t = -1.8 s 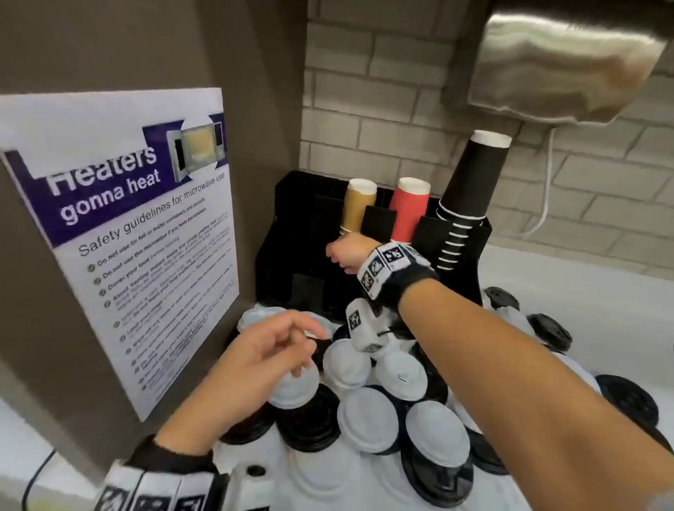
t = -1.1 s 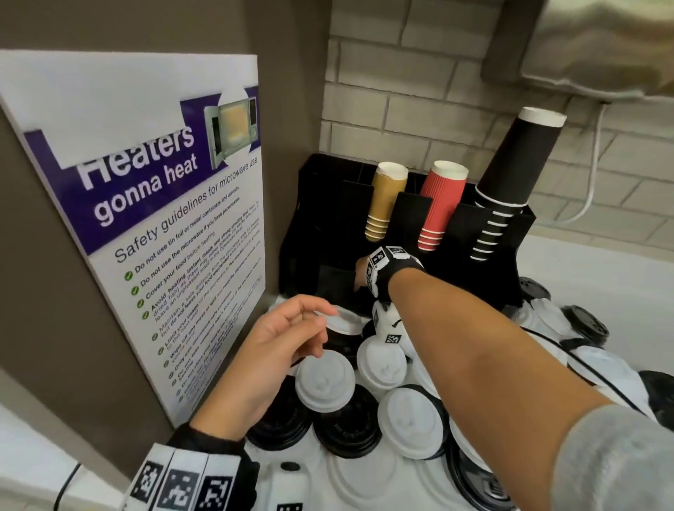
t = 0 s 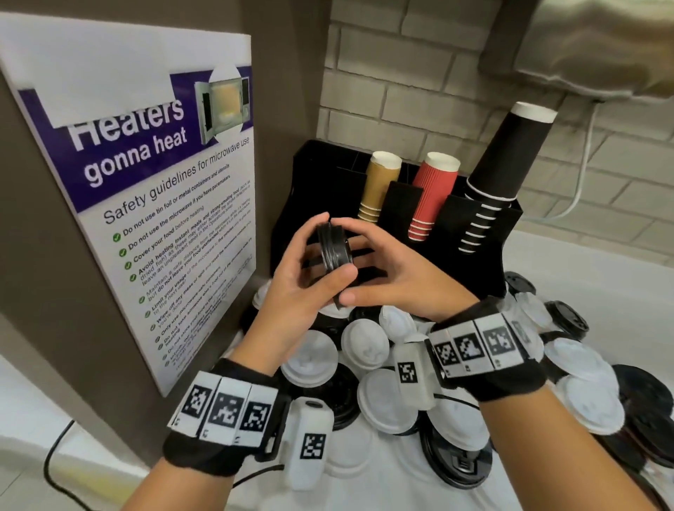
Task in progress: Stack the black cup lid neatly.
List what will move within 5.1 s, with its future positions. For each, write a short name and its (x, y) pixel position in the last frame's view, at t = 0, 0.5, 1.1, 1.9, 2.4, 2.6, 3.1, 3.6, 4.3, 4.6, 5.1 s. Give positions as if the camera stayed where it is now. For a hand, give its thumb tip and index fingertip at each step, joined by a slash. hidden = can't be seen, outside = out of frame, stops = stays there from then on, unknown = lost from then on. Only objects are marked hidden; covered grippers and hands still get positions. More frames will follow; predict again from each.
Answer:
stack of black cup lids: (335, 256) (293, 249) (261, 252) (251, 256) (264, 251) (280, 277) (310, 287) (285, 273) (285, 289) (314, 295) (311, 296)
black cup lid: (262, 386) (262, 386) (262, 386) (262, 386) (289, 343) (319, 292) (321, 301) hidden hidden hidden hidden
black cup lid: (332, 396) (332, 396) (332, 396) (332, 396) (332, 396) (332, 396) (332, 396) (332, 396) (326, 297) (329, 293) hidden
white cup lid: (310, 357) (310, 357) (310, 357) (258, 333) hidden hidden hidden hidden hidden hidden hidden
small white cup lid: (397, 322) (397, 322) (320, 297) hidden hidden hidden hidden hidden hidden hidden hidden
left hand: (359, 268)/(333, 214) (312, 238)/(295, 211) (272, 231)/(277, 192) (264, 238)/(270, 199) (271, 221)/(281, 197) (295, 246)/(299, 225) (310, 248)/(317, 236) (302, 250)/(297, 230) (298, 272)/(301, 241) (323, 262)/(329, 241) (325, 262)/(324, 247)
right hand: (341, 295)/(334, 220) (327, 304)/(322, 255) (320, 329)/(307, 280) (254, 383)/(233, 336) (270, 339)/(265, 308) (317, 265)/(315, 258) (317, 310)/(319, 249) (324, 389)/(312, 334) (329, 327)/(328, 273) (335, 319)/(326, 256) (323, 325)/(321, 255)

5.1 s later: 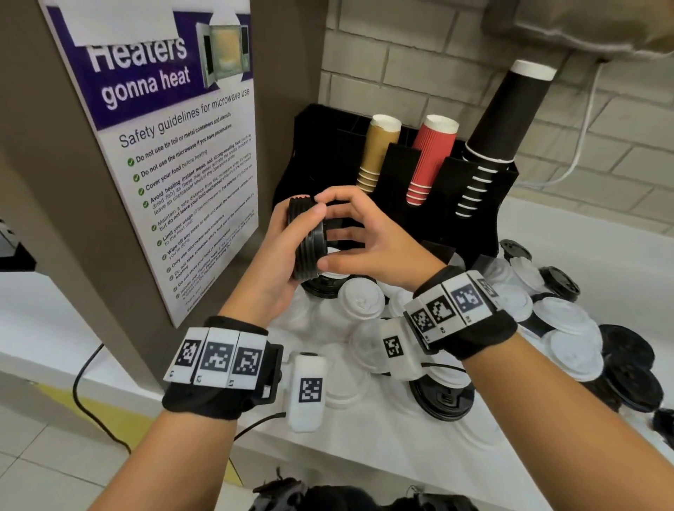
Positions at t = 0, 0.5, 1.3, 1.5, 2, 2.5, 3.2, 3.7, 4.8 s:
stack of black cup lids: (307, 238) (280, 221) (270, 219) (270, 219) (277, 225) (300, 235) (280, 214) (278, 207) (292, 205)
black cup lid: (324, 286) (316, 281) (320, 284) (320, 284) (307, 219) (315, 234) hidden hidden hidden
black cup lid: (281, 266) (281, 266) (281, 266) (281, 266) (281, 266) (281, 266) (281, 266) (278, 266) (328, 245)
left hand: (320, 204)/(320, 195) (292, 192)/(290, 190) (284, 192)/(278, 184) (284, 193)/(278, 186) (290, 198)/(287, 186) (311, 201)/(310, 194) (292, 194)/(281, 184) (292, 186)/(281, 172) (307, 186)/(295, 168)
right hand: (318, 264)/(317, 201) (317, 299)/(298, 274) (344, 294)/(299, 272) (333, 290)/(302, 274) (309, 222)/(310, 195) (320, 245)/(310, 196) (316, 242)/(300, 240) (299, 271)/(287, 257) (301, 218)/(302, 234)

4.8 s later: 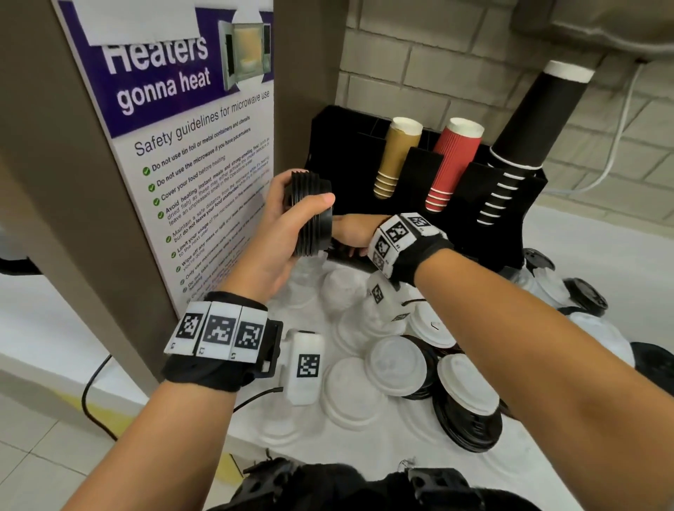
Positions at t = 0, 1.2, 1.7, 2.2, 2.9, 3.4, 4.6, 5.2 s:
stack of black cup lids: (311, 214) (357, 249) (342, 238) (325, 232) (339, 236) (342, 242) (388, 254) (354, 240)
black cup lid: hidden (397, 300) (397, 300) (397, 300) (400, 286) (386, 301) (447, 266) hidden
left hand: (328, 195)/(315, 175) (378, 228)/(363, 208) (366, 225)/(346, 201) (345, 215)/(326, 197) (363, 217)/(342, 197) (361, 224)/(345, 202) (405, 236)/(395, 215) (371, 225)/(357, 204)
right hand: (317, 225)/(318, 241) (375, 269)/(374, 212) (376, 294)/(385, 286) (358, 298)/(354, 253) (391, 289)/(376, 242) (388, 317)/(370, 275) (411, 280)/(408, 217) (404, 388)/(374, 323)

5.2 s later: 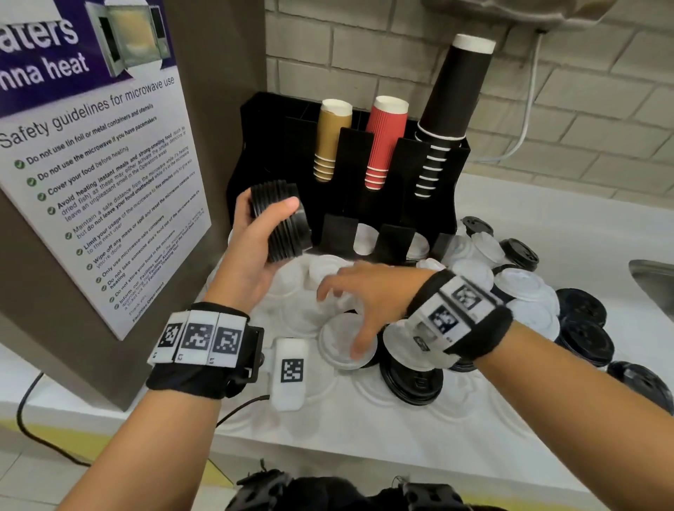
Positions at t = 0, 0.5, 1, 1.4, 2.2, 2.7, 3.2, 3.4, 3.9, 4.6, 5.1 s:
stack of black cup lids: (280, 220) (271, 222) (276, 226) (288, 232) (295, 231) (250, 203) (204, 143) (211, 135) (197, 157) (268, 228) (274, 224)
black cup lid: (366, 343) (366, 343) (339, 313) (330, 219) (315, 230) hidden hidden hidden hidden hidden hidden
white cup lid: (347, 340) (323, 268) hidden hidden hidden hidden hidden hidden hidden hidden hidden
white cup lid: (410, 346) (410, 346) (410, 346) (410, 346) (410, 346) (410, 346) (410, 346) (410, 346) (410, 346) (404, 344) (371, 283)
small white cup lid: (369, 295) (369, 295) (369, 295) (369, 295) (369, 295) (369, 295) (369, 295) (369, 295) (369, 295) (369, 295) (359, 271)
translucent white cup lid: hidden hidden hidden hidden hidden (226, 403) (226, 403) (224, 402) (271, 282) hidden hidden
left hand: (293, 204)/(281, 186) (286, 205)/(272, 187) (290, 210)/(275, 189) (302, 214)/(289, 195) (308, 214)/(301, 195) (261, 180)/(249, 166) (225, 123)/(190, 103) (231, 116)/(197, 92) (219, 138)/(192, 114) (281, 214)/(267, 193) (286, 210)/(271, 188)
right hand: (346, 356)/(317, 300) (330, 314)/(315, 250) (347, 331)/(328, 287) (329, 218)/(333, 188) (316, 236)/(309, 189) (271, 214)/(274, 167) (251, 374)/(224, 338) (252, 417)/(188, 381) (276, 288)/(264, 234) (388, 363)/(388, 313) (357, 301)/(359, 264)

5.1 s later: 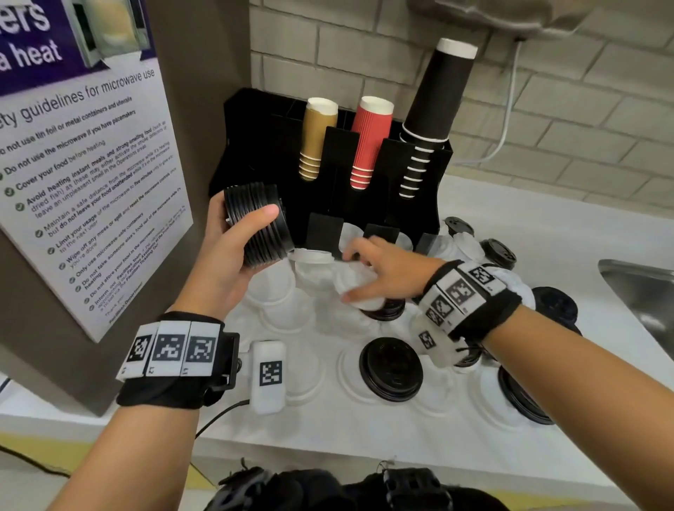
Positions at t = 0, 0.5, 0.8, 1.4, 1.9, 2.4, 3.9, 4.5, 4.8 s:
stack of black cup lids: (258, 223) (250, 226) (258, 228) (299, 233) (329, 241) (330, 241) (347, 265) (349, 256) (351, 250)
black cup lid: (383, 306) (383, 306) (379, 298) (359, 234) (359, 238) (359, 239) hidden hidden hidden
black cup lid: (391, 369) (391, 369) (391, 369) (391, 369) (391, 369) (391, 369) (371, 266) (374, 258) (377, 250)
small white cup lid: (347, 271) (339, 257) (340, 269) (340, 269) hidden hidden hidden hidden hidden
left hand: (271, 209)/(255, 186) (263, 212)/(247, 189) (270, 215)/(254, 193) (317, 223)/(298, 200) (340, 235)/(326, 206) (347, 232)/(327, 203) (363, 266)/(350, 227) (362, 255)/(348, 221) (364, 250)/(350, 214)
right hand: (342, 300)/(344, 263) (337, 282)/(336, 226) (389, 317)/(360, 272) (356, 235)/(355, 212) (356, 250)/(345, 199) (354, 254)/(350, 203) (376, 273)/(374, 223) (374, 274)/(381, 219) (377, 270)/(385, 213)

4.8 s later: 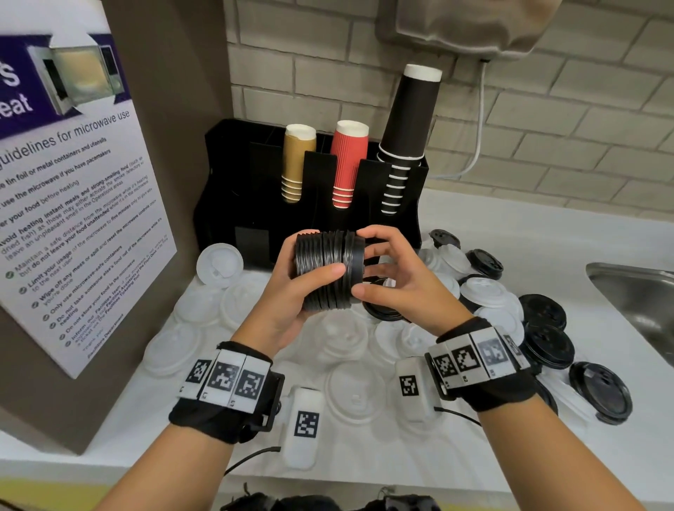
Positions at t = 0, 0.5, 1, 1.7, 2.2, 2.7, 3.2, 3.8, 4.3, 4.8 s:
stack of black cup lids: (327, 271) (328, 268) (314, 261) (324, 261) (303, 264) (309, 267) (312, 264) (344, 275) (366, 283) (360, 275)
black cup lid: (383, 308) (383, 308) (383, 308) (383, 308) (383, 308) (382, 303) (381, 300) (372, 238) (384, 258) (376, 248)
small white cup lid: (399, 294) (399, 294) (399, 294) (399, 294) (395, 293) (375, 305) (344, 307) hidden hidden hidden
left hand: (339, 270)/(327, 235) (339, 269)/(333, 232) (330, 257)/(318, 230) (311, 237)/(335, 234) (278, 240)/(304, 239) (287, 248)/(306, 240) (303, 267)/(304, 236) (343, 281)/(339, 239) (366, 291)/(363, 251) (365, 282)/(357, 244)
right hand: (353, 289)/(358, 233) (353, 286)/(354, 231) (364, 255)/(359, 217) (350, 225)/(347, 211) (396, 298)/(382, 271) (380, 327)/(365, 286) (380, 316)/(366, 284) (372, 248)/(361, 211) (374, 270)/(360, 237) (370, 266)/(361, 232)

